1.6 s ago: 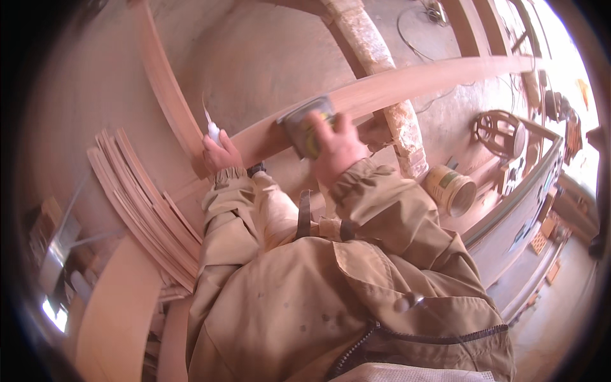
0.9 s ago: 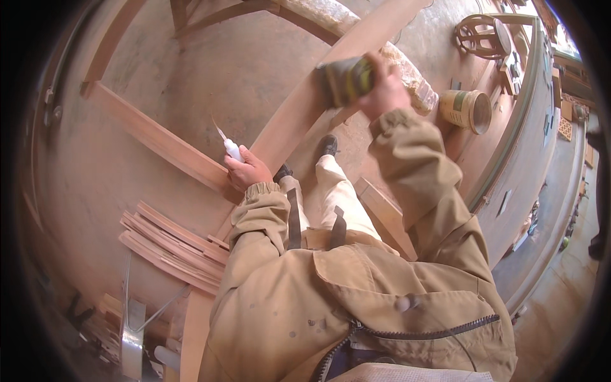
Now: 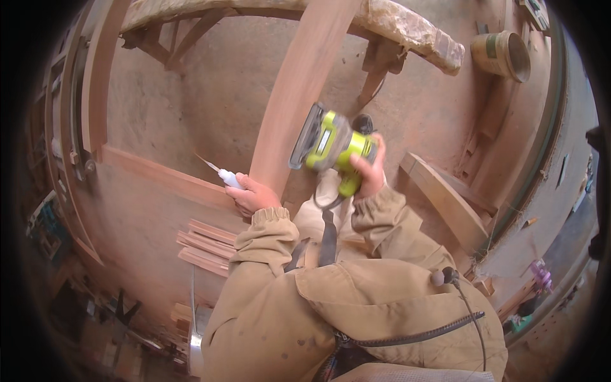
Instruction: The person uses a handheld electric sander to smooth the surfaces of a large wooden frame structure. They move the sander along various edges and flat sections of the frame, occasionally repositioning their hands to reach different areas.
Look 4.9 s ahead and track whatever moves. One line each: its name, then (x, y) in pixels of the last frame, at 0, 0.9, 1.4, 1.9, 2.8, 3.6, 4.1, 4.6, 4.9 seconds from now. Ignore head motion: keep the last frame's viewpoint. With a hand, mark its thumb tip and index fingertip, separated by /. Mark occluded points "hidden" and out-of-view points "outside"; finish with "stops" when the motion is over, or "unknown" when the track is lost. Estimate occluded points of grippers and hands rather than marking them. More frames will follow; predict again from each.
green and gray electric palm sander: (330, 143) (340, 105) (327, 66) (356, 35) (352, 97) (353, 82) (301, 154) (331, 5) (285, 137)
small white glue bottle with thin nozzle: (229, 179) (225, 180) (232, 172) (240, 168) (231, 179) (227, 178) (229, 177) (234, 173) (234, 176)
left hand: (238, 176)/(231, 184) (234, 176)/(231, 183) (241, 167)/(237, 176) (247, 164)/(241, 173) (240, 172)/(233, 181) (236, 173)/(230, 182) (238, 172)/(232, 181) (243, 168)/(238, 178) (244, 171)/(238, 179)
right hand: (351, 155)/(370, 130) (351, 134)/(373, 100) (329, 86)/(325, 44) (360, 44)/(357, 5) (364, 119)/(396, 94) (374, 97)/(390, 81) (312, 178)/(284, 158) (337, 17)/outside (299, 151)/(272, 126)

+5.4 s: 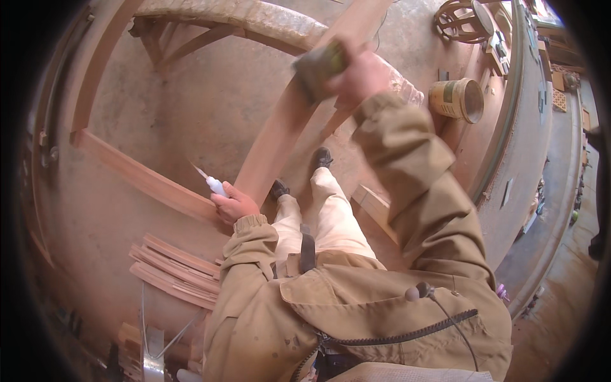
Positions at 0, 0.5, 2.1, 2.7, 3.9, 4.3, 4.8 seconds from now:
green and gray electric palm sander: (322, 71) (305, 97) (373, 16) (325, 43) (361, 6) (321, 39) (300, 76)
left hand: (226, 181)/(219, 190) (222, 187)/(214, 197) (226, 188)/(215, 197) (226, 191)/(216, 200) (228, 192)/(218, 201) (233, 185)/(223, 194) (228, 198)/(223, 195)
right hand: (327, 83)/(333, 47) (312, 118)/(305, 78) (370, 12)/outside (330, 51)/(333, 19) (367, 4)/outside (326, 43)/(324, 7) (311, 81)/(306, 41)

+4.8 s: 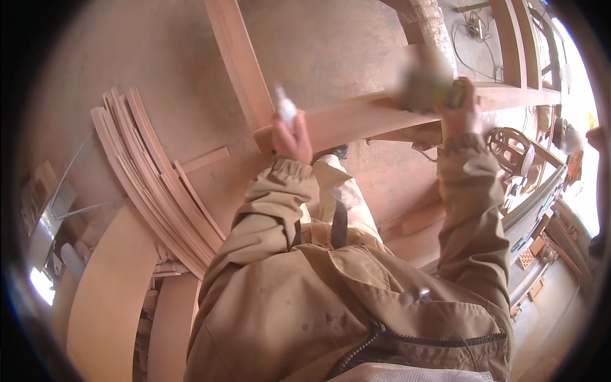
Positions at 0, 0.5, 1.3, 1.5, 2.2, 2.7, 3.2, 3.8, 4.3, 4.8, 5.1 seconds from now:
green and gray electric palm sander: (430, 91) (317, 149) (318, 145) (289, 138) (480, 99) (506, 104) (503, 215) (535, 213) (528, 161) (541, 149) (542, 144)
small white glue bottle with thin nozzle: (286, 110) (190, 183) (209, 181) (208, 174) (298, 141) (381, 183) (425, 151) (458, 131) (505, 144) (526, 99) (525, 90)
left hand: (291, 115)/(283, 109) (199, 184)/(195, 176) (215, 184)/(214, 177) (215, 177)/(212, 168) (313, 143)/(300, 133) (391, 185)/(379, 174) (432, 157)/(423, 145) (464, 138)/(456, 125) (507, 148)/(503, 141) (529, 103)/(523, 98) (527, 94)/(523, 91)
right hand: (433, 102)/(455, 79) (328, 178)/(318, 149) (332, 170)/(325, 144) (293, 167)/(282, 136) (484, 101)/(496, 86) (509, 108)/(518, 94) (505, 225)/(517, 209) (531, 223)/(541, 225) (528, 168)/(536, 159) (541, 157)/(548, 149) (544, 152)/(549, 145)

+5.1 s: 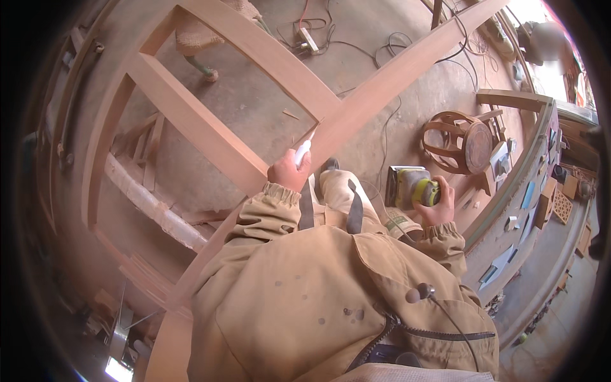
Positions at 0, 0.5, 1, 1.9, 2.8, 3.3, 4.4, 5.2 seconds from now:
green and gray electric palm sander: (411, 189) (407, 157) (405, 143) (306, 98) (312, 94) (338, 120) (327, 85) (346, 124)
small white glue bottle with thin nozzle: (303, 152) (304, 153) (302, 161) (251, 167) stops
left hand: (309, 154)/(296, 161) (311, 155)/(297, 164) (309, 162)/(295, 170) (258, 167)/(245, 168) stops
right hand: (419, 201)/(435, 177) (417, 170)/(427, 141) (416, 159)/(422, 128) (320, 111)/(306, 80) (325, 102)/(314, 73) (356, 137)/(341, 110) (338, 94)/(325, 64) (361, 138)/(350, 109)

